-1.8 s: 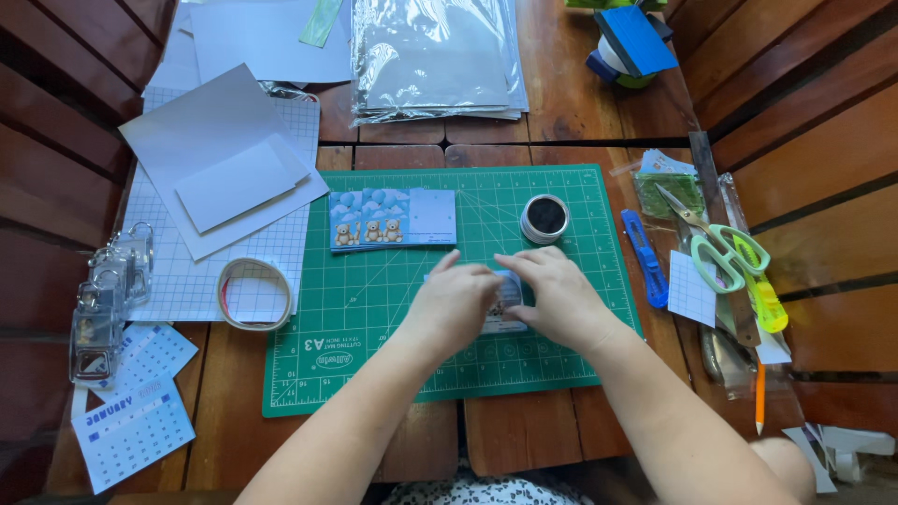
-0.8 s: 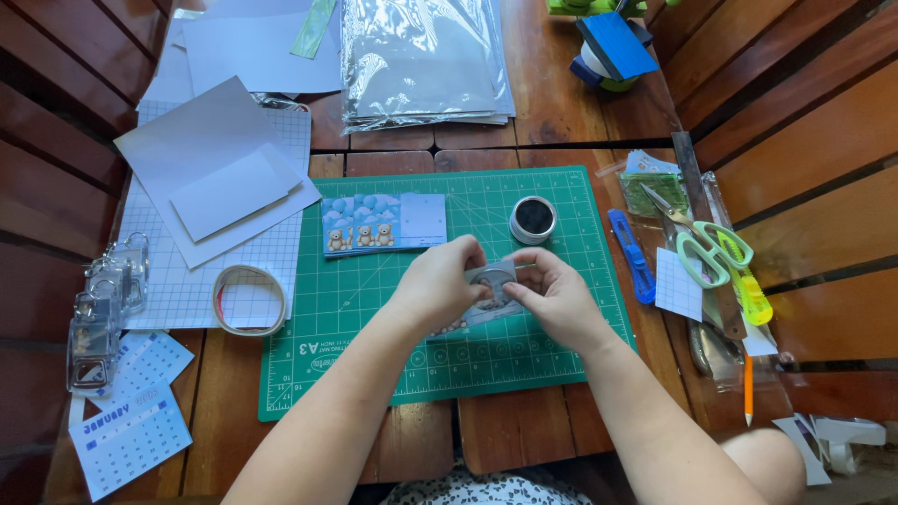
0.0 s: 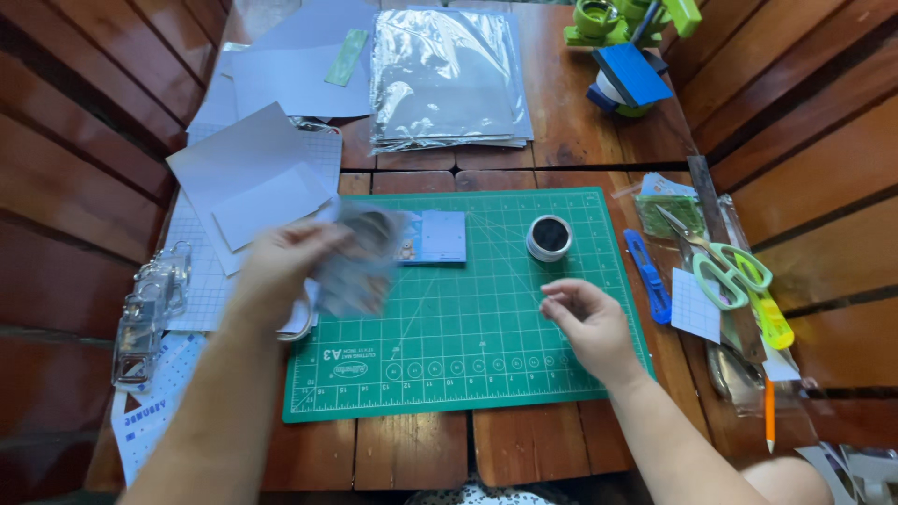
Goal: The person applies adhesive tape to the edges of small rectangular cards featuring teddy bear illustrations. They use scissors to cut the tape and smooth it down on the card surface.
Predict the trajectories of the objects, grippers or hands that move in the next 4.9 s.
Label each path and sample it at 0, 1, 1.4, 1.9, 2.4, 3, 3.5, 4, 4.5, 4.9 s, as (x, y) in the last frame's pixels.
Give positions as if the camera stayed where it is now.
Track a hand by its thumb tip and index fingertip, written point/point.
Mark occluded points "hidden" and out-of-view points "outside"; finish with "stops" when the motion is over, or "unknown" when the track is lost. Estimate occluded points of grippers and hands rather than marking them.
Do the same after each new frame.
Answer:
scissors with pale green handles: (713, 258) (713, 258) (713, 258) (713, 258) (709, 254) (704, 247) (722, 256) (604, 339) stops
blue utility knife: (647, 275) (647, 275) (647, 275) (647, 275) (647, 275) (647, 275) (647, 275) (647, 275) (647, 265) (669, 239)
left hand: (351, 234)/(353, 234) (296, 220)/(290, 219) (294, 222)/(285, 223) (398, 292)/(391, 258) (414, 338)/(413, 319) (417, 340)/(416, 327) (416, 339)/(416, 329) stops
right hand: (541, 304)/(539, 287) (531, 326)/(530, 313) (531, 325)/(528, 315) (587, 298)/(589, 287) (723, 271)/(728, 262) (707, 260)/(723, 253) (717, 276)/(723, 244) (605, 346)/(613, 318) (644, 275)/(652, 262) (663, 244)/(667, 237)

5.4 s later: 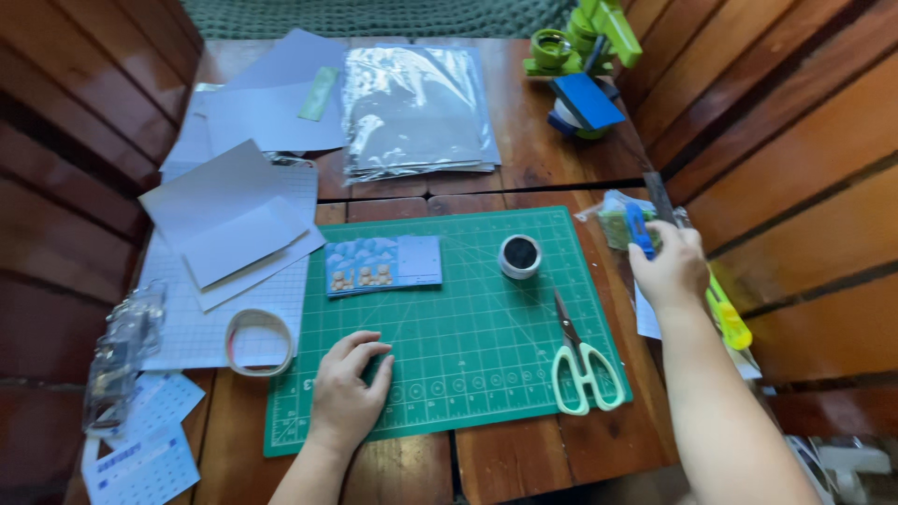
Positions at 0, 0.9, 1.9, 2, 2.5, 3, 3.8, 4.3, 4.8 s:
roll of white adhesive tape: (258, 342) (258, 334) (458, 347) (461, 350) (460, 361) (459, 357) (532, 344) (458, 372) (458, 370)
left hand: (389, 358)/(388, 349) (291, 335)/(258, 303) (462, 381)/(432, 326) (463, 384)/(438, 328) (463, 379)/(458, 335) (459, 382)/(451, 335) (157, 366)/(106, 351) (474, 404)/(453, 351) (467, 379)/(448, 329)
right hand: (633, 249)/(646, 229) (628, 323)/(630, 319) (462, 370)/(475, 317) (466, 366)/(476, 314) (460, 369)/(459, 330) (461, 371)/(462, 334) (545, 350)/(553, 316) (467, 363)/(472, 323) (463, 364)/(466, 325)

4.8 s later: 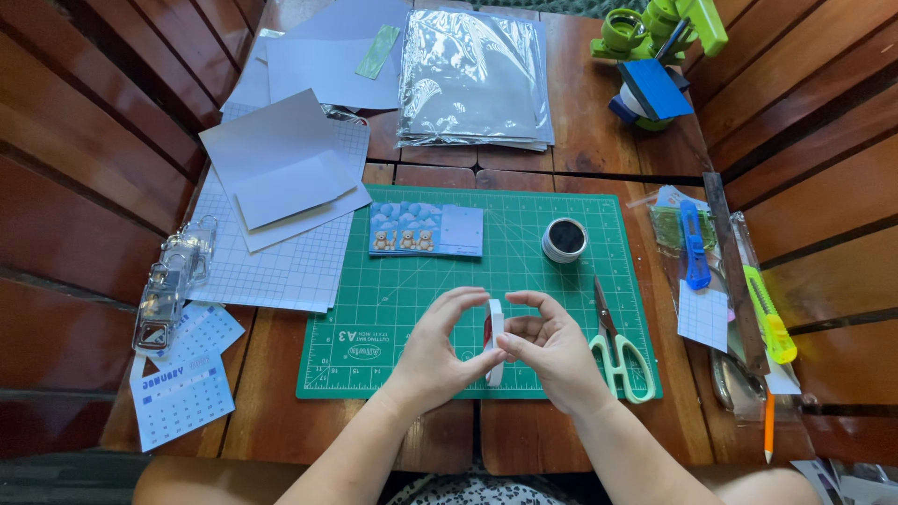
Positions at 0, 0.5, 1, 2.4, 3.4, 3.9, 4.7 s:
scissors with pale green handles: (613, 342) (613, 342) (612, 343) (582, 334) (595, 329) (601, 343) (582, 338)
roll of white adhesive tape: (494, 342) (491, 355) (492, 345) (498, 368) stops
left hand: (505, 351)/(491, 300) (506, 360)/(498, 324) (501, 331)/(493, 307) (507, 336)/(510, 317) (504, 337)/(507, 309) (508, 349)/(503, 292) (504, 342)/(506, 284)
right hand: (500, 336)/(505, 299) (499, 347)/(498, 310) (611, 380)/(624, 345) (578, 378)/(552, 321) (593, 381)/(565, 315) (595, 392)/(566, 330) (579, 384)/(549, 324)

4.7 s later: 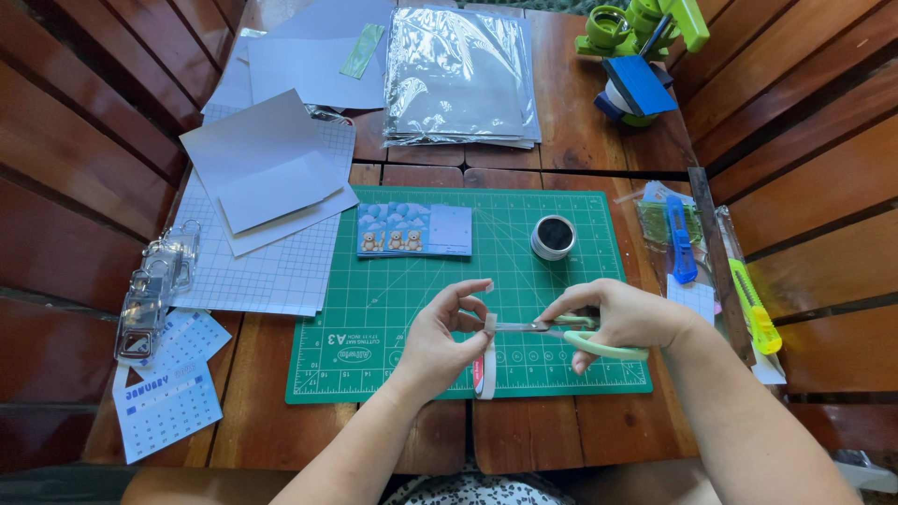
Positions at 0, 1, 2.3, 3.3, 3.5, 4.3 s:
scissors with pale green handles: (567, 332) (617, 323) (638, 324) stops
roll of white adhesive tape: (484, 363) (485, 370) (493, 360) (695, 252) stops
round button badge: (554, 234) (554, 234) (554, 234) (554, 234) (550, 231) (535, 258)
left hand: (491, 338)/(492, 281) (488, 348)/(483, 281) (465, 337)/(441, 284) (418, 308)/(389, 267) (419, 309)/(392, 267) (436, 315)/(415, 271)
right hand: (565, 379)/(536, 320) (600, 367)/(586, 308) (502, 395)/(499, 395) (542, 263)/(541, 210) (549, 249)/(549, 243) (547, 260)/(549, 256)

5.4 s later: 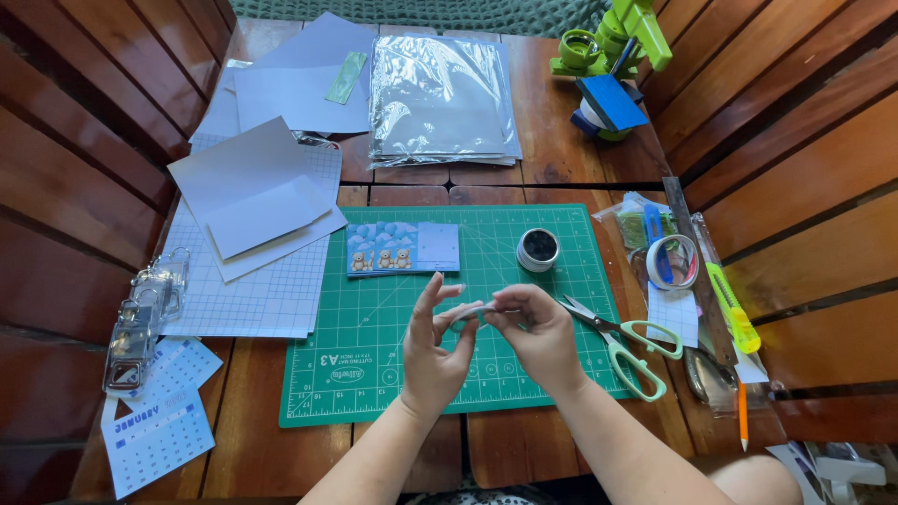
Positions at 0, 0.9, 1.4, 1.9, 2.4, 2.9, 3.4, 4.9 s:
round button badge: (470, 311) (481, 326) (463, 317) (463, 309) (459, 292) stops
left hand: (475, 325)/(435, 277) (479, 335)/(466, 318) (476, 327)/(447, 274) (476, 311)/(433, 253) (470, 288)/(428, 225) (445, 286)/(413, 226) (453, 292)/(423, 232) (455, 290)/(428, 234)
right hand: (486, 318)/(493, 298) (503, 334)/(502, 331) (485, 315)/(488, 294) (456, 284)/(454, 280) (457, 253)/(459, 254) (478, 272)/(476, 276) (469, 279)/(472, 280) (467, 281)/(475, 285)

